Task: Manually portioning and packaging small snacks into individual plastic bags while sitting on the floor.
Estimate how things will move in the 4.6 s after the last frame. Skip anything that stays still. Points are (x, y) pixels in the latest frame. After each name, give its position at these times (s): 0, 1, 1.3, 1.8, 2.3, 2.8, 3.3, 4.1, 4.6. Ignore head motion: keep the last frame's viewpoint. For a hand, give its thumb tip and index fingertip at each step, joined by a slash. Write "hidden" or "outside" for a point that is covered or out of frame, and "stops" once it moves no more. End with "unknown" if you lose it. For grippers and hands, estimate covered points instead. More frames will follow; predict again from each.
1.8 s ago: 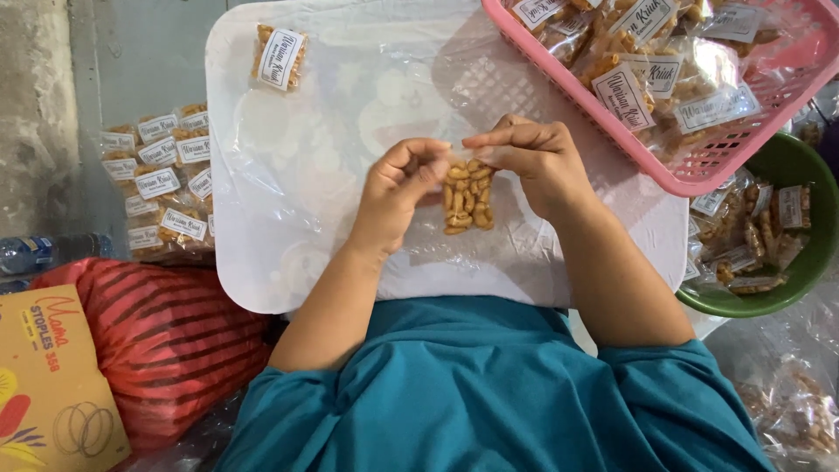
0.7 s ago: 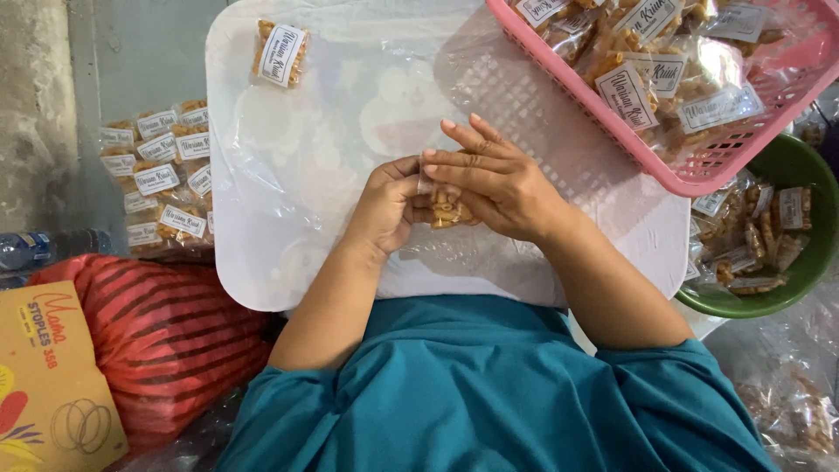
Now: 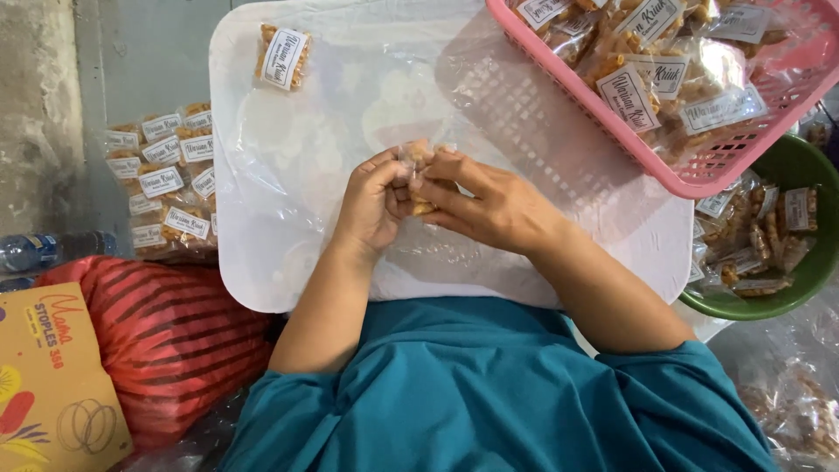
labeled snack packet: (419, 178) (469, 150) (467, 164) (448, 159) (524, 151) (529, 185) (444, 168) (338, 147) (353, 136)
large clear plastic bag: (374, 151) (374, 151) (374, 151) (374, 151) (374, 151) (384, 155) (376, 155) (374, 163) (401, 167)
left hand: (410, 167)/(417, 151) (448, 171)/(447, 155) (467, 191)/(456, 166) (443, 165)/(438, 164) (465, 178)/(471, 143) (471, 185)/(474, 139) (472, 184)/(474, 133) (476, 181)/(477, 126) (520, 213)/(536, 159)
right hand: (428, 210)/(419, 188) (513, 118)/(495, 131) (487, 133)/(485, 143) (472, 171)/(442, 169) (536, 167)/(533, 162) (546, 196)/(540, 197) (461, 170)/(472, 172) (381, 191)/(350, 162) (396, 196)/(364, 149)

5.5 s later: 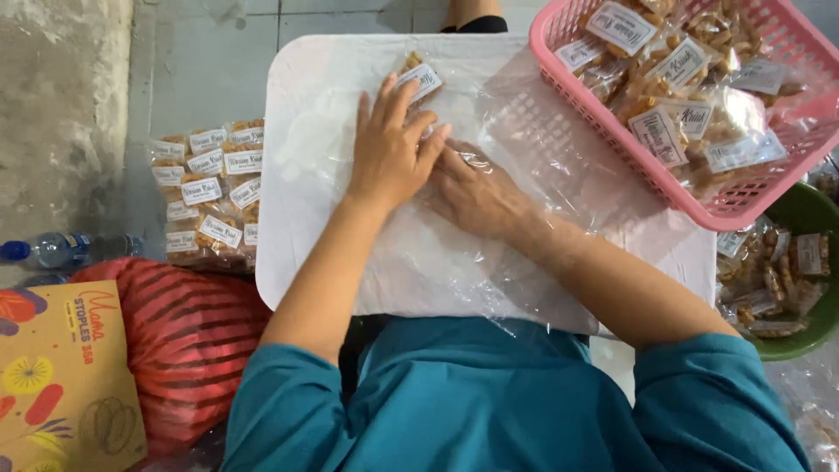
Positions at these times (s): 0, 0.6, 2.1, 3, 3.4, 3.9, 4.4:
labeled snack packet: (389, 153) (394, 150) (375, 98) (403, 107) stops
labeled snack packet: (688, 118) (688, 118) (688, 118) (688, 118) (688, 118) (714, 66) (724, 105)
left hand: (447, 130)/(434, 124) (359, 115)/(367, 79) (404, 141)/(389, 91) (421, 144)/(404, 89) stops
right hand: (430, 202)/(420, 164) (433, 196)/(408, 163) (386, 170)/(389, 135) (625, 257)/(608, 229) (751, 129)/(773, 99) (749, 111)/(755, 97) (792, 123)/(806, 103)

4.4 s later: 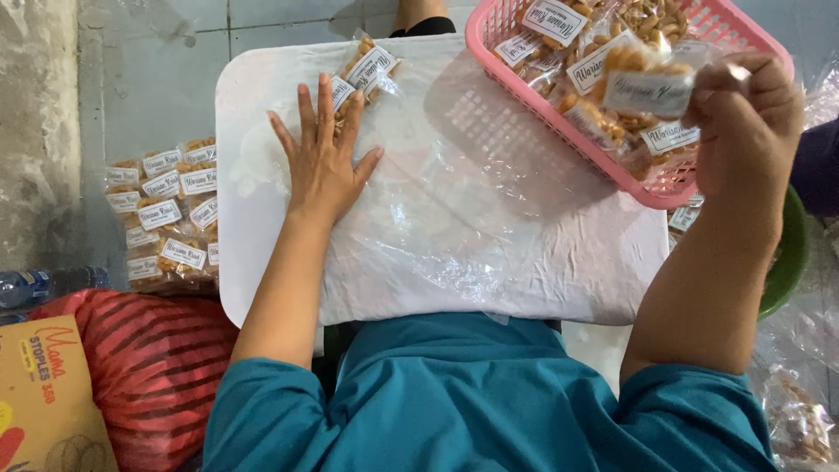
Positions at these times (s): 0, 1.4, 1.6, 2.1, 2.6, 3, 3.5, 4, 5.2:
labeled snack packet: (646, 85) (456, 167) (453, 152) (446, 177) (467, 195) (469, 208) (473, 208) (471, 214) (461, 209)
left hand: (383, 148)/(358, 89) (462, 172)/(443, 155) (467, 181)/(450, 140) (437, 166)/(444, 153) (450, 173)/(458, 176) (448, 173)/(457, 187) (463, 187)/(462, 188) (463, 187)/(462, 189) (446, 173)/(452, 181)
right hand: (708, 97)/(716, 78) (465, 181)/(482, 135) (453, 185)/(467, 149) (458, 183)/(468, 145) (463, 173)/(462, 165) (460, 175)/(462, 167) (464, 172)/(467, 161) (464, 162)/(450, 147) (463, 166)/(444, 138)

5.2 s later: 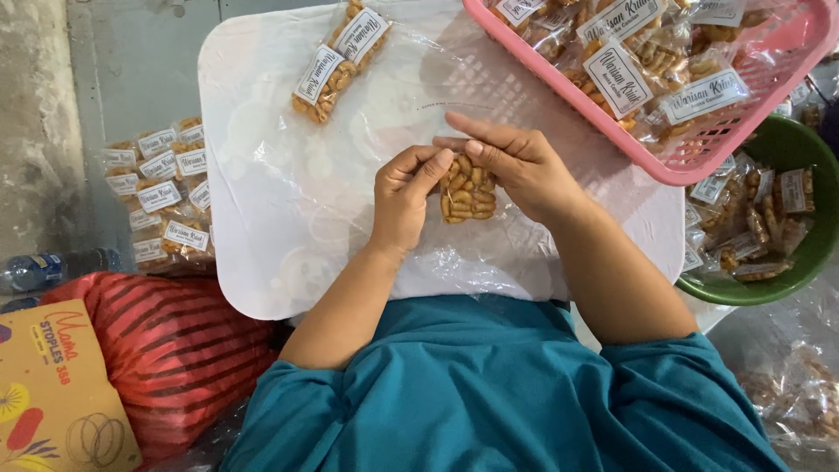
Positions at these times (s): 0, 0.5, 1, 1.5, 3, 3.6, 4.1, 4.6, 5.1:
labeled snack packet: (467, 189) (474, 185) (473, 190) (463, 201) (434, 162) (453, 149) (443, 141) (443, 138) (559, 142)
left hand: (449, 152)/(456, 161) (473, 166)/(468, 157) (478, 180)/(470, 192) (455, 167)/(456, 174) (406, 145)/(427, 140) (449, 161)/(438, 154) (436, 151)/(423, 152) (434, 147)/(422, 155) (521, 236)/(499, 164)
right hand: (468, 144)/(448, 113) (477, 141)/(458, 110) (462, 151)/(449, 137) (446, 175)/(435, 158) (451, 175)/(451, 159) (476, 136)/(482, 110) (460, 165)/(482, 106) (462, 152)/(441, 152) (580, 161)/(579, 158)

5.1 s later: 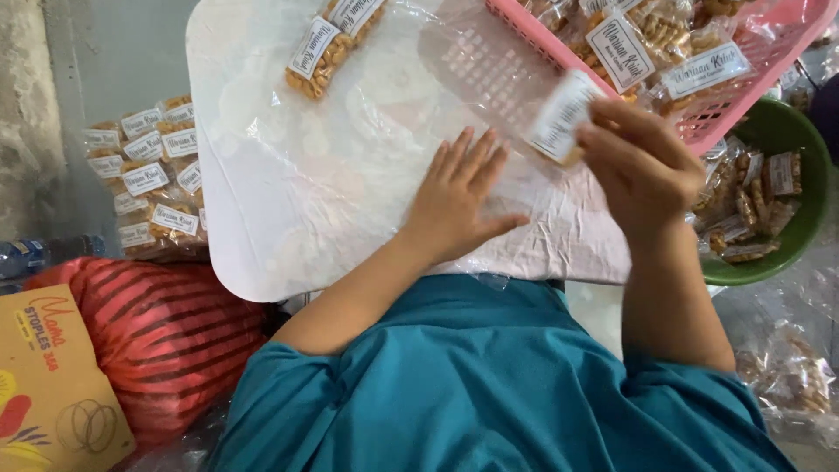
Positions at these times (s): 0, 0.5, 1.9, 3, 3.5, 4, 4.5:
labeled snack packet: (564, 118) (542, 207) (334, 128) (277, 125) (266, 100) (263, 71) (263, 71)
large clear plastic bag: (404, 144) (404, 146) (393, 139) (383, 139) (385, 136) (399, 136) (398, 136)
left hand: (521, 218)/(499, 145) (497, 182)/(510, 137) (499, 166)/(516, 109) (495, 181)/(509, 124) (493, 180)/(510, 125) (343, 56)/(341, 13) (362, 87)/(351, 35)
right hand: (584, 139)/(583, 136) (562, 211)/(554, 211) (377, 133)/(359, 118) (329, 138)/(312, 129) (305, 108)/(301, 105) (323, 117)/(305, 86) (392, 174)/(359, 120)

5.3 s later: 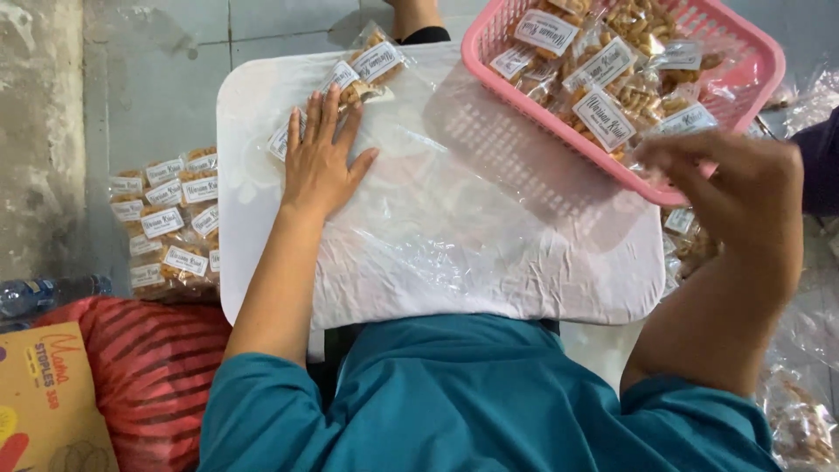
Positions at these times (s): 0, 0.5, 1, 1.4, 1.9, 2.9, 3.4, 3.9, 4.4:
labeled snack packet: (599, 68) (608, 70) (587, 100) (444, 149) (463, 168) (461, 189) (457, 183) (455, 186) (429, 158)
left hand: (376, 150)/(358, 102) (443, 197)/(437, 143) (472, 178)/(472, 135) (447, 154)/(435, 134) (441, 163)/(439, 164) (448, 214)/(460, 180) (443, 212)/(450, 178) (446, 211)/(443, 175) (429, 176)/(427, 155)
right hand: (654, 164)/(654, 147) (622, 87)/(646, 28) (573, 113)/(589, 105) (465, 177)/(473, 135) (498, 162)/(479, 140) (468, 460)/(369, 390) (469, 389)/(436, 365) (348, 267)/(371, 214) (422, 317)/(397, 256)

